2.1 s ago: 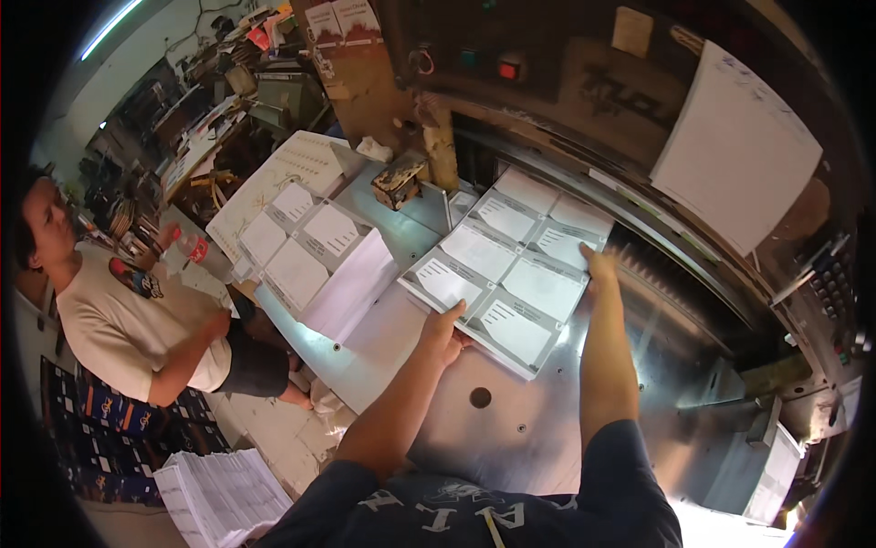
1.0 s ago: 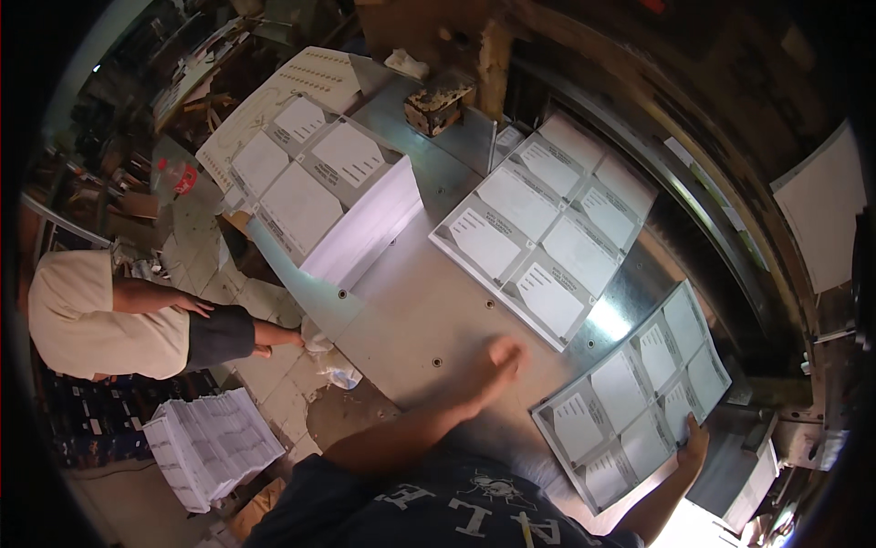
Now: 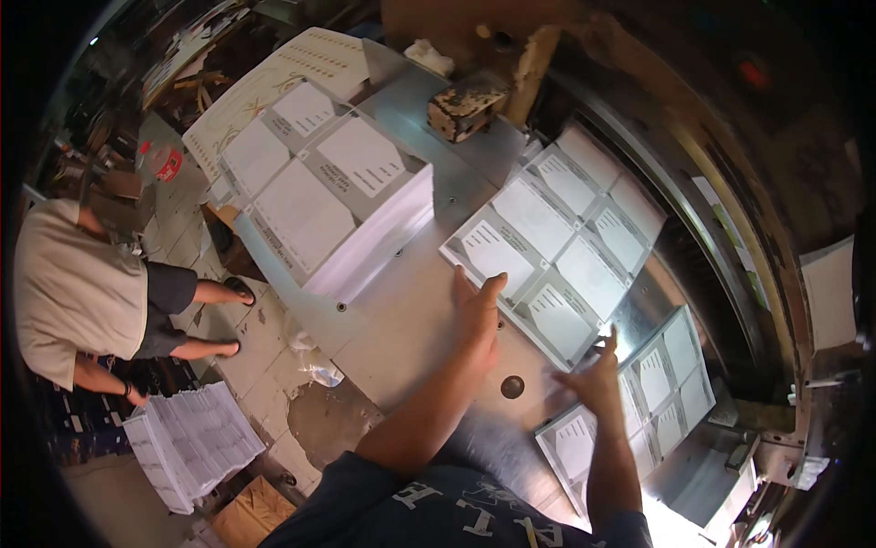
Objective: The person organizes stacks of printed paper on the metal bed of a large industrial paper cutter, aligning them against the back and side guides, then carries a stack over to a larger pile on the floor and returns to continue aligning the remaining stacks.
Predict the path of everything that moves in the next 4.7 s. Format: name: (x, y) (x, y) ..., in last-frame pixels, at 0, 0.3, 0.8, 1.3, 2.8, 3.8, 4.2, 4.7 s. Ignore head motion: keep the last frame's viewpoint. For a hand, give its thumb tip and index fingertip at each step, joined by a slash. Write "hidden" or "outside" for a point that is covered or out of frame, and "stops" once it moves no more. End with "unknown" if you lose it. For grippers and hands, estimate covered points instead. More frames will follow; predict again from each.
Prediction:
left hand: (507, 277)/(468, 271) (507, 286)/(474, 271) (493, 303)/(494, 303) (513, 297)/(521, 292) (495, 284)/(509, 285) (490, 271)/(485, 280) (557, 262)/(525, 234) (607, 250)/(592, 212)
right hand: (561, 364)/(619, 320) (558, 366)/(614, 326) (610, 294)/(602, 300) (632, 259)/(609, 255) (546, 359)/(587, 337) (537, 356)/(573, 334) (534, 355)/(575, 334) (538, 363)/(579, 341)

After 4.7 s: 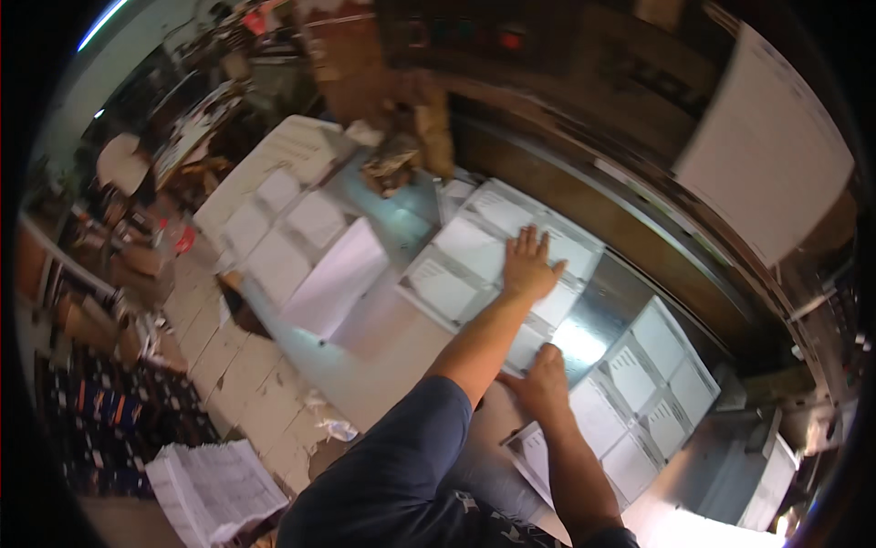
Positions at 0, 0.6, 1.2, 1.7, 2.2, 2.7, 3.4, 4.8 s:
stack of printed sheets: (634, 410) (634, 410) (634, 410) (632, 415) (627, 422) (622, 413) (520, 266) (537, 248)
left hand: (560, 261)/(541, 231) (434, 315)/(438, 286) (484, 413)/(484, 389) (534, 434)/(534, 412) (512, 465)/(522, 471) (522, 462)/(524, 448) (430, 324)/(430, 308) (464, 284)/(438, 302)
right hand: (503, 376)/(542, 350) (512, 367)/(545, 347) (654, 463)/(659, 465) (650, 471)/(639, 471) (631, 486)/(633, 473) (664, 436)/(670, 420) (594, 276)/(597, 263) (611, 246)/(629, 252)

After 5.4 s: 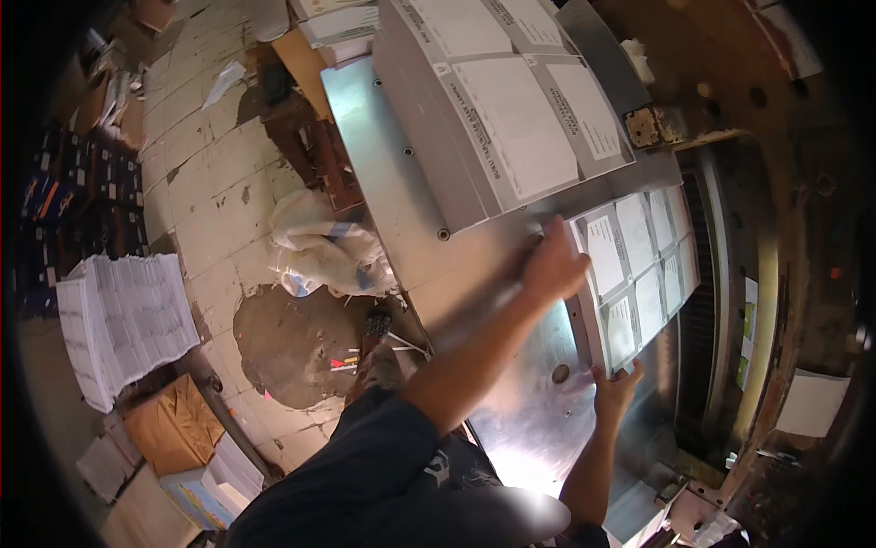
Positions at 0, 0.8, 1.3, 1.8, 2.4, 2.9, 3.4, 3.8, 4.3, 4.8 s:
stack of printed sheets: (650, 266) (655, 269) (671, 278) (669, 279) (670, 287) (674, 290) (673, 281) (671, 273) (652, 260) (642, 261)
left hand: (580, 258)/(555, 223) (577, 248)/(556, 223) (613, 289)/(593, 280) (628, 284)/(601, 272) (626, 289)/(600, 277) (628, 290)/(603, 281) (602, 313)/(578, 321) (596, 260)/(591, 265) (598, 270)/(587, 249) (596, 299)/(589, 289)
right hand: (596, 370)/(635, 360) (593, 371)/(642, 361) (624, 355)/(615, 356) (582, 359)/(589, 347) (596, 360)/(594, 351) (635, 350)/(613, 332) (660, 321)/(640, 304) (683, 317)/(663, 299) (675, 289)/(667, 281) (675, 279)/(662, 275)

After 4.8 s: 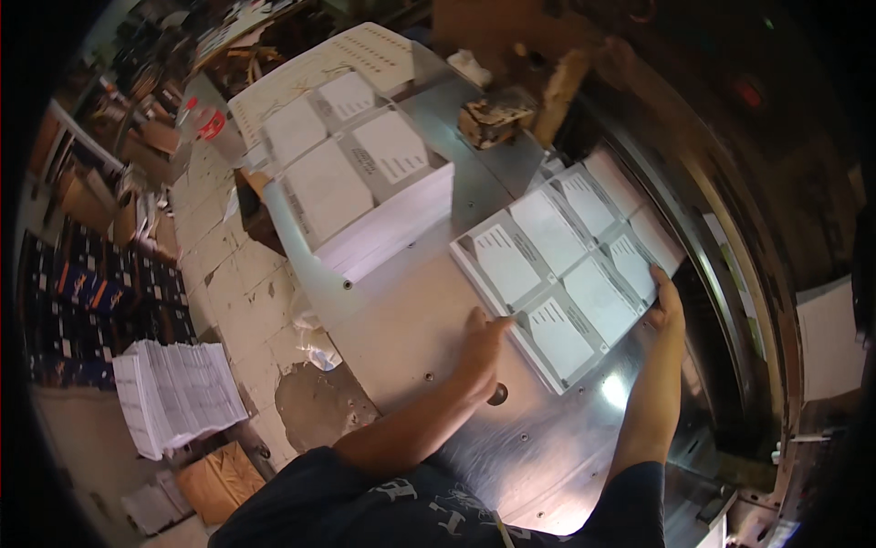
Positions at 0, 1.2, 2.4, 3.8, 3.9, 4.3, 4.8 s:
stack of printed sheets: (582, 256) (593, 252) (596, 273) stops
left hand: (507, 309)/(507, 301) (510, 274)/(525, 269) (455, 294)/(479, 304) (181, 472)/(169, 472) (174, 453)/(161, 451) (173, 454)/(163, 451) (158, 456)/(157, 455)
right hand: (653, 262)/(641, 265) (543, 379)/(576, 370) (496, 317)/(512, 282) (283, 401)/(281, 383) (230, 435)/(225, 418) (197, 445)/(195, 428) (167, 440)/(154, 428)

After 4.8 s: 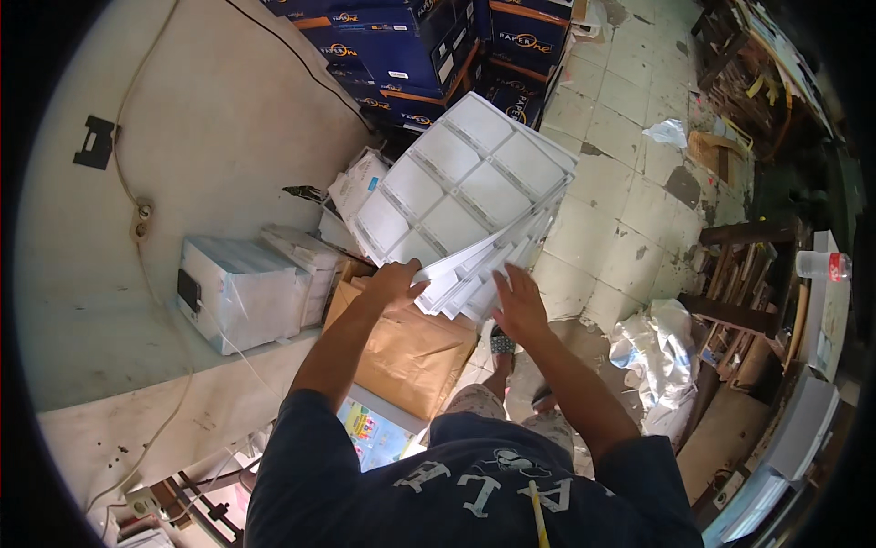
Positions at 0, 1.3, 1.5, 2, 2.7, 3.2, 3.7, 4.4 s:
stack of printed sheets: (453, 192) (809, 388) (777, 491) outside outside outside outside outside
left hand: (426, 288)/(415, 276) (769, 462)/(785, 428) unknown

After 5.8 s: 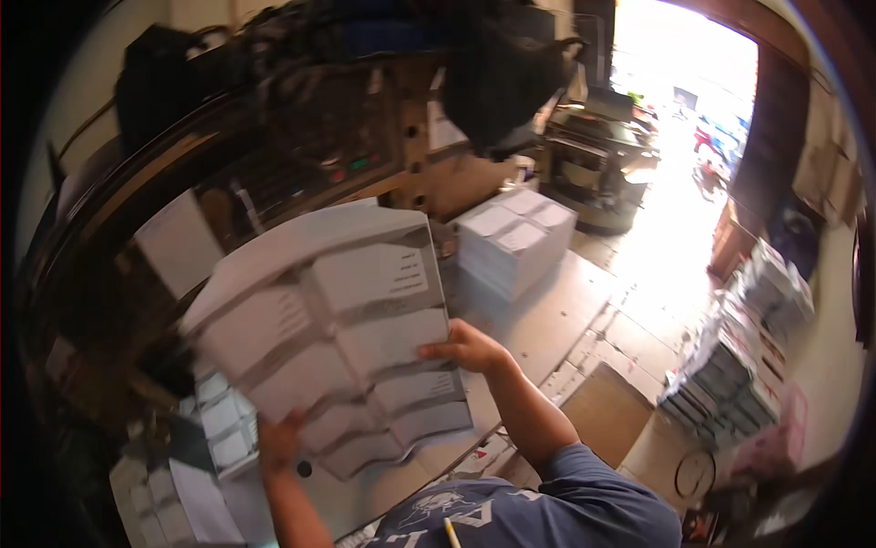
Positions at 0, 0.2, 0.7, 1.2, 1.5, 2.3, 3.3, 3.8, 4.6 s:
stack of printed sheets: (349, 356) (357, 388) (360, 393) (365, 376) (370, 371) (370, 359) (376, 346) (403, 416) (400, 422)
left hand: (301, 409)/(287, 390) (313, 455)/(286, 427) (314, 445)/(293, 422) (320, 423)/(298, 399) (327, 421)/(305, 398) (326, 414)/(307, 393) (328, 389)/(322, 381) (351, 411)/(359, 414) (343, 405)/(341, 406)
right hand: (421, 356)/(413, 346) (449, 392)/(438, 372) (434, 378)/(433, 342) (433, 366)/(433, 335) (436, 361)/(432, 341) (435, 356)/(437, 332) (437, 334)/(437, 316) (441, 386)/(441, 368) (428, 374)/(429, 357)

